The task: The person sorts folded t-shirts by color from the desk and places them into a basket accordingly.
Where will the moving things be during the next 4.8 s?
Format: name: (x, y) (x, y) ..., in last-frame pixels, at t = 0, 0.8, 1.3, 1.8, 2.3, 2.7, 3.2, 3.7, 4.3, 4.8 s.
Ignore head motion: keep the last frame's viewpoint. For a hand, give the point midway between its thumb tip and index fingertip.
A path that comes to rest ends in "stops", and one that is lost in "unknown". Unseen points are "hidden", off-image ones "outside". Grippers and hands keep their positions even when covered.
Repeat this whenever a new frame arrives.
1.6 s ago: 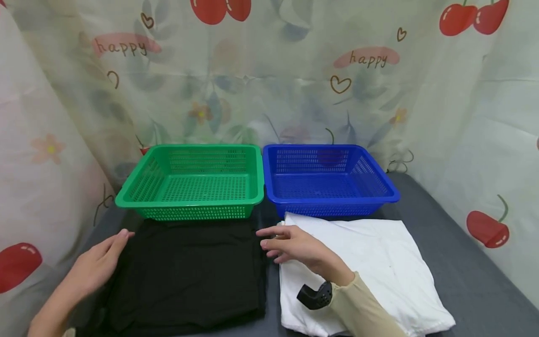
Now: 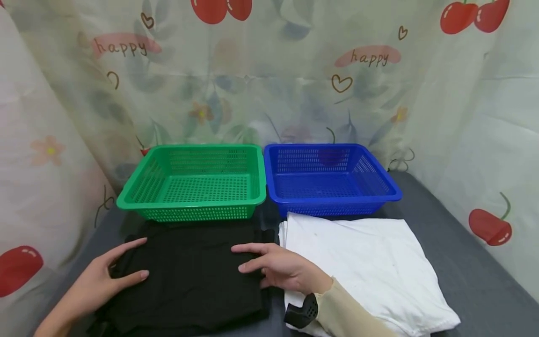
folded black t-shirt: (192, 274) (197, 273) (200, 273) (200, 273) (201, 272) (203, 269) (206, 254) (210, 225) (207, 179) (200, 167)
left hand: (155, 249) (159, 251) (167, 258) (169, 257) (165, 251) (163, 245) (158, 234) (164, 206) (174, 160) (172, 149)
right hand: (238, 255) (250, 256) (246, 255) (248, 257) (250, 253) (252, 247) (260, 233) (266, 205) (257, 166) (249, 159)

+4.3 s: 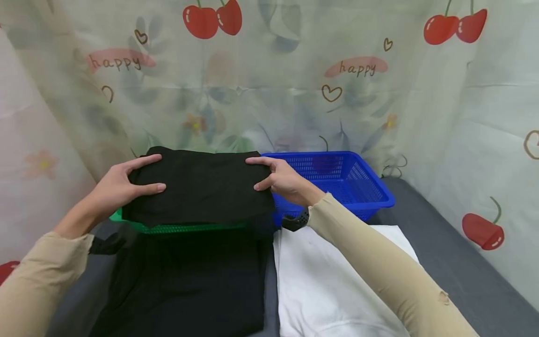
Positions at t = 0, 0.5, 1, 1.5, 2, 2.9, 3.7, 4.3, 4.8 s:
folded black t-shirt: (200, 188) (195, 174) (191, 180) (192, 195) stops
folded black t-shirt: (187, 284) (187, 284) (187, 284) (187, 284) (187, 284) (187, 284) (171, 289) (171, 284) (172, 282)
left hand: (168, 170) (166, 159) (166, 160) (168, 167) (183, 209) (144, 249) (157, 258) (159, 261) (155, 256)
right hand: (251, 174) (243, 167) (238, 169) (243, 169) (257, 194) (256, 234) (245, 241) (227, 261) (231, 256)

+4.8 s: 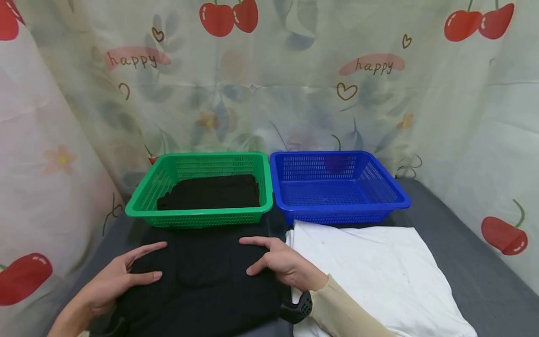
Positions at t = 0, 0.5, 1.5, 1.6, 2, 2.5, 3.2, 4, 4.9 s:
folded black t-shirt: (202, 278) (203, 273) (203, 274) (204, 274) (201, 270) (197, 265) (199, 237) (209, 205) (203, 178)
left hand: (169, 252) (167, 249) (166, 251) (165, 251) (161, 247) (148, 240) (148, 218) (167, 180) (172, 156)
right hand: (244, 254) (248, 248) (249, 248) (249, 248) (249, 244) (249, 240) (256, 215) (257, 179) (248, 170)

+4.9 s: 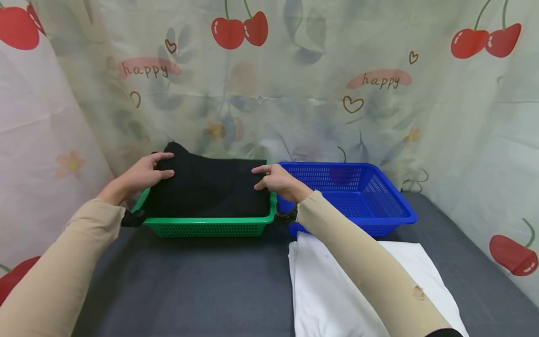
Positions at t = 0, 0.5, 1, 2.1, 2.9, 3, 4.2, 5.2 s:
folded black t-shirt: (209, 185) (219, 199) stops
folded white t-shirt: (355, 290) (355, 290) (355, 290) (355, 290) (378, 293) (378, 293) (390, 295) (382, 295)
left hand: (178, 163) (196, 177) (259, 227) (307, 272) (311, 277) (313, 280) (322, 296) (326, 273)
right hand: (254, 179) (282, 181) (327, 205) (414, 247) (416, 253) (417, 256) (427, 264) (421, 278)

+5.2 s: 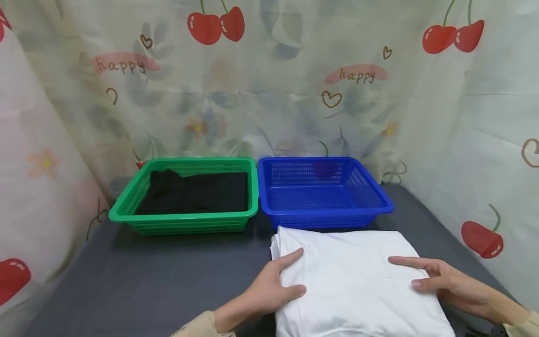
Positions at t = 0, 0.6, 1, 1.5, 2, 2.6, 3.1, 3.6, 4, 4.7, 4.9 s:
folded white t-shirt: (354, 282) (341, 284) (340, 274) (335, 248) (327, 215) (325, 182) (320, 181) (315, 191) stops
left hand: (304, 264) (289, 267) (284, 258) (277, 228) (273, 194) (278, 164) (277, 162) (281, 164) (283, 191) (288, 250) (292, 255)
right hand: (395, 265) (377, 261) (380, 249) (378, 225) (366, 193) (363, 164) (358, 163) (358, 169) (368, 188) (376, 239) (376, 244)

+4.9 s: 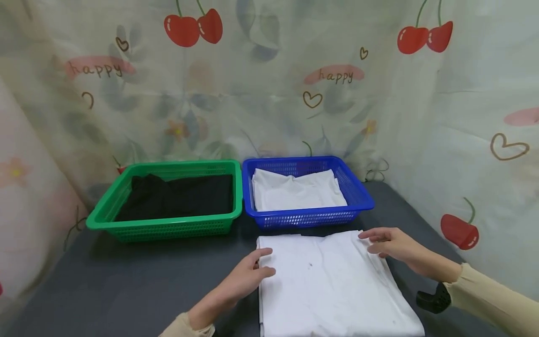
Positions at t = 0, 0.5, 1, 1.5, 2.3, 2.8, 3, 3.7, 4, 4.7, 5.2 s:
folded white t-shirt with small stains: (329, 284) (329, 284) (329, 280) (330, 281) (317, 277) (307, 279) stops
left hand: (274, 256) (273, 255) (275, 253) (284, 268) (273, 251) (261, 257) (263, 257) (268, 266) stops
right hand: (358, 241) (360, 244) (359, 250) (357, 257) (354, 254) (359, 248) (356, 250) (333, 259) stops

